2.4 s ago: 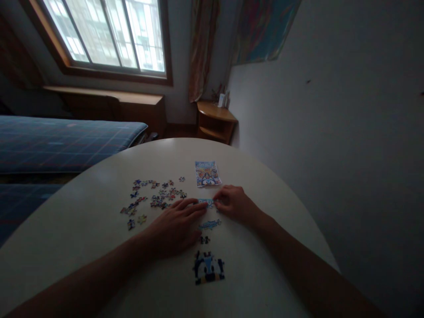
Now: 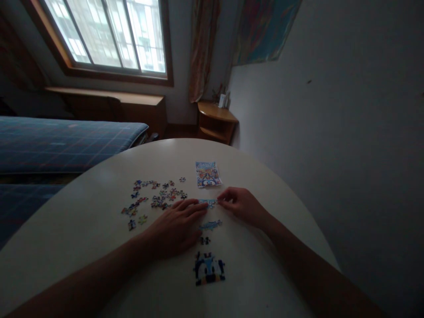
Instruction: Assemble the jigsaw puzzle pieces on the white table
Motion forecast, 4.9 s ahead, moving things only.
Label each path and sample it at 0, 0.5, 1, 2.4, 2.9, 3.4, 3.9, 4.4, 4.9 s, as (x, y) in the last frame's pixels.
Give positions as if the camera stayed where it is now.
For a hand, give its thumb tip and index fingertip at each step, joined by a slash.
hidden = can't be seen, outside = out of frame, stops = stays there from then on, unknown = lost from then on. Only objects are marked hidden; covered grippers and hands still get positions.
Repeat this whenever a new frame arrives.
right hand: (218, 202)/(217, 201) (216, 203)/(213, 202) (216, 204)/(214, 203) (216, 210)/(213, 204) (218, 205)/(215, 203) (219, 202)/(213, 203) (224, 208)/(218, 210) (223, 210)/(218, 211) (218, 203)/(209, 201)

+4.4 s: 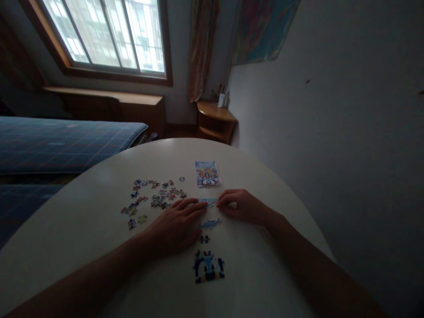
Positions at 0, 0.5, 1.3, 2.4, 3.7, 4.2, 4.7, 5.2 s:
left hand: (197, 230)/(209, 210) (197, 230)/(210, 211) (197, 230)/(210, 212) (196, 230)/(211, 209) (196, 229)/(209, 212) (161, 192)/(162, 186) (176, 208)/(178, 203) (179, 209)/(181, 211)
right hand: (223, 209)/(217, 210) (217, 202)/(209, 200) (219, 207)/(215, 208) (231, 203)/(231, 203) (226, 203)/(224, 200) (232, 196)/(231, 195) (231, 199)/(228, 198) (230, 200)/(227, 198)

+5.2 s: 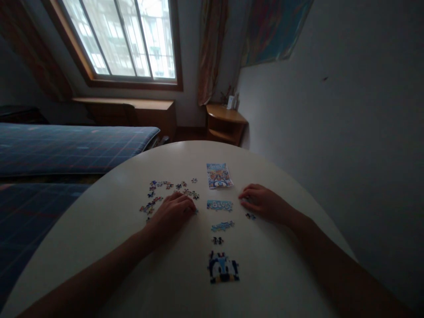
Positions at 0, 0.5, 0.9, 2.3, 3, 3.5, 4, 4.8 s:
blue edge puzzle piece: (195, 209) (204, 211) (219, 203) (234, 202) stops
left hand: (193, 209)/(194, 212) (200, 214)/(201, 211) (206, 216)/(208, 207) (210, 233)/(219, 216) (210, 233)/(219, 217) (201, 214)/(207, 209) (175, 219)/(177, 212) (183, 210)/(186, 192)
right hand: (243, 203)/(239, 201) (221, 218)/(217, 208) (226, 205)/(219, 202) (236, 200)/(233, 201) (239, 201)/(236, 200) (238, 192)/(236, 192) stops

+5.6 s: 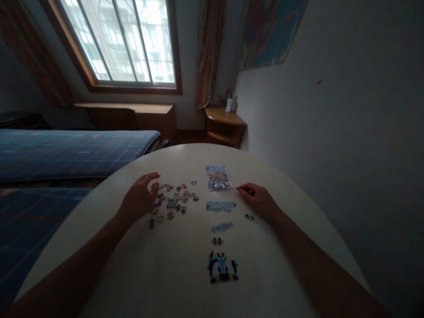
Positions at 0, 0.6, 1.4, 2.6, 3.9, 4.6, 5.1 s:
left hand: (158, 183)/(160, 176) (158, 187)/(162, 182) (165, 189)/(159, 177) (162, 202)/(158, 182) (149, 187)/(152, 185) (154, 188)/(155, 189) (153, 190)/(152, 189)

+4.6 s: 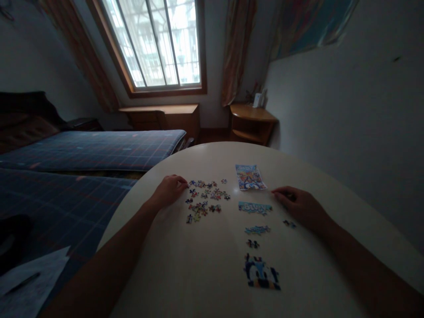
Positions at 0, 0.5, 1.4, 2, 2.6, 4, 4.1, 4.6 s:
left hand: (187, 184)/(187, 185) (185, 186)/(185, 185) (191, 188)/(191, 187) (206, 195)/(208, 185) (210, 200)/(209, 185) (264, 293)/(271, 278) (259, 284)/(267, 269) (244, 250)/(242, 248)
right hand: (276, 194)/(272, 195) (275, 195)/(272, 195) (275, 194)/(271, 194) (280, 196)/(274, 195) (292, 227)/(291, 226) (268, 234)/(266, 232) (268, 235)/(267, 233) (265, 250)/(260, 253)

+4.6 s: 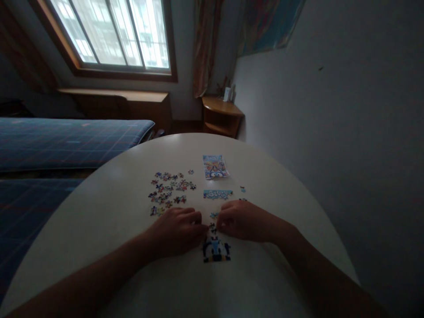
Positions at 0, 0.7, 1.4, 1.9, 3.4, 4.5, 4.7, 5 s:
left hand: (205, 232)/(204, 231) (205, 234)/(211, 233) (178, 199)/(179, 201) (175, 202)/(177, 198) (185, 195)/(189, 196) (186, 198)/(193, 198) (185, 197)/(194, 197) (181, 191)/(188, 189)
right hand: (223, 229)/(219, 232) (222, 227)/(214, 230) (221, 228)/(213, 231) (227, 216)/(221, 215) (227, 215)/(221, 212) stops

